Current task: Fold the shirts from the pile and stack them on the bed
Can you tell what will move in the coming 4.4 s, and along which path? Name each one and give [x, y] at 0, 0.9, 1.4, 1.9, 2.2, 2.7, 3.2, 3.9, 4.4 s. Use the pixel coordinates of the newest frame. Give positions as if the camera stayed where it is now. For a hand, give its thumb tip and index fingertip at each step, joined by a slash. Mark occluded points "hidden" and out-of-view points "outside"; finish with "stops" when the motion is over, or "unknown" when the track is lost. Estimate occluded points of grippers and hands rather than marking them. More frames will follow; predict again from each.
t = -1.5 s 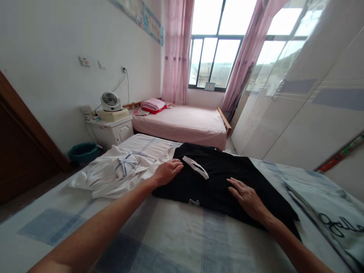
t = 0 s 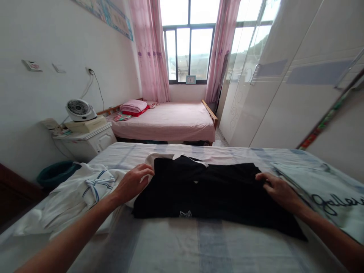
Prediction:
black polo shirt with white collar: [208, 191] [211, 192] [212, 191] [212, 191] [206, 190] [207, 193] [213, 184] [211, 190] [214, 191]
left hand: [148, 175]/[154, 175] [156, 171]/[159, 159] [173, 163]/[170, 165] [168, 161]/[168, 163] [161, 159]/[165, 158] [177, 154]/[178, 150] [171, 188]/[177, 188] [163, 168]/[168, 166] [164, 173]/[165, 174]
right hand: [265, 183]/[257, 178] [252, 168]/[246, 163] [257, 166]/[251, 164] [255, 165]/[252, 163] [214, 155]/[214, 161] [203, 173]/[194, 168] [209, 199]/[198, 204] [219, 181]/[212, 179] unknown

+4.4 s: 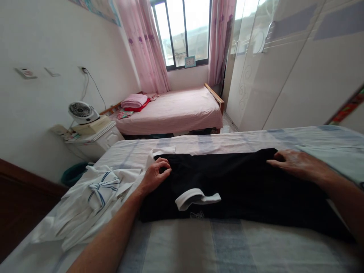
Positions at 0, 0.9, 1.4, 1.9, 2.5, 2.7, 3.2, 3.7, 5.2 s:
black polo shirt with white collar: [227, 186] [223, 186] [218, 186] [219, 185] [219, 185] [219, 185] [218, 184] [218, 185] [223, 187]
left hand: [168, 170]/[170, 171] [174, 170]/[173, 175] [174, 168]/[170, 177] [171, 165]/[171, 166] [176, 169]/[177, 158] [176, 169]/[177, 158] [176, 169]/[178, 158] [172, 172]/[180, 163] [189, 182]/[186, 168]

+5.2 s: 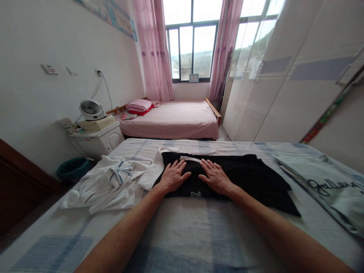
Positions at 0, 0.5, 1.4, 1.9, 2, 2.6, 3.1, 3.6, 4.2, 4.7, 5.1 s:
black polo shirt with white collar: [216, 178] [216, 176] [219, 176] [246, 171] [260, 177] [249, 179] [258, 176] [267, 166] [237, 138] [219, 181] [217, 181]
left hand: [191, 172]/[188, 163] [152, 167]/[150, 170] [171, 168]/[168, 167] [244, 149]/[240, 139] [267, 154]/[259, 144] [227, 167]/[220, 171] [235, 166]/[233, 165] [231, 166]/[232, 146] [223, 99]/[224, 96] [180, 198]/[195, 199] [215, 200]/[216, 183]
right hand: [198, 174]/[198, 162] [233, 181]/[231, 170] [240, 178]/[237, 167] [283, 160]/[276, 155] [297, 158]/[290, 153] [271, 161]/[266, 153] [243, 189]/[239, 167] [280, 165]/[271, 164] [270, 115]/[267, 115] [267, 199]/[251, 195] [247, 200]/[248, 202]

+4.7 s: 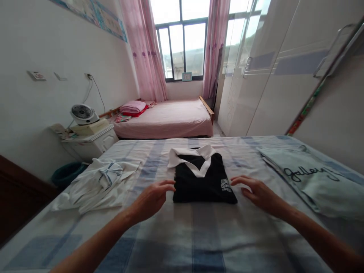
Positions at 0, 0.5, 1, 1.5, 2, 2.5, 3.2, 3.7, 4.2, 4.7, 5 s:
left hand: [163, 194]/[177, 194] [198, 194]/[200, 178] [207, 183]/[208, 173] [207, 184]/[209, 173] [207, 184]/[208, 172] [206, 183]/[208, 172] [179, 152]/[179, 147] [180, 144]/[181, 146] [183, 147]/[183, 148] [194, 146]/[194, 148] [186, 145]/[187, 140]
right hand: [244, 189]/[231, 187] [228, 192]/[229, 194] [217, 160]/[220, 161] [217, 148]/[219, 148] [206, 151]/[206, 148] unknown

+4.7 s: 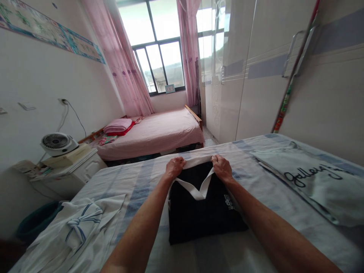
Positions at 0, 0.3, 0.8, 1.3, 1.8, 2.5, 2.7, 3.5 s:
black polo shirt with white collar: [202, 201] [203, 199] [201, 197] [200, 197] [199, 200] [201, 195] [201, 195] [199, 189]
left hand: [185, 162]/[186, 164] [176, 165]/[176, 158] [171, 190]/[173, 181] [166, 180]/[170, 186] [170, 186]/[170, 183] [185, 190]/[180, 180] [192, 206]/[188, 189] [180, 228]/[189, 205]
right hand: [213, 157]/[211, 161] [201, 161]/[200, 152] [206, 176]/[203, 166] [195, 168]/[193, 162] [168, 166]/[170, 167] [206, 166]/[206, 158] [223, 169]/[219, 163] [244, 211]/[245, 219]

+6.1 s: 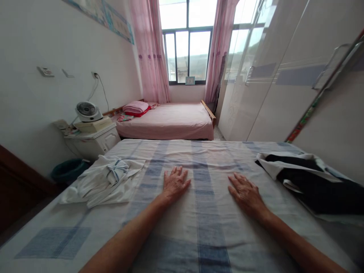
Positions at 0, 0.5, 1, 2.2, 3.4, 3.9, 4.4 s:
white shirt with blue-striped collar: [107, 180] [107, 180] [107, 180] [107, 180] [207, 200] [203, 199] [199, 189]
left hand: [188, 180]/[187, 171] [181, 150]/[176, 146] [191, 160]/[192, 157] [167, 186]/[168, 178] [189, 180]/[191, 182] [182, 176]/[186, 176] [170, 171]/[175, 168]
right hand: [232, 186]/[230, 177] [230, 183]/[227, 175] [229, 183]/[227, 173] [231, 183]/[229, 174] [233, 186]/[228, 177] [238, 184]/[233, 176] [221, 221]/[215, 195]

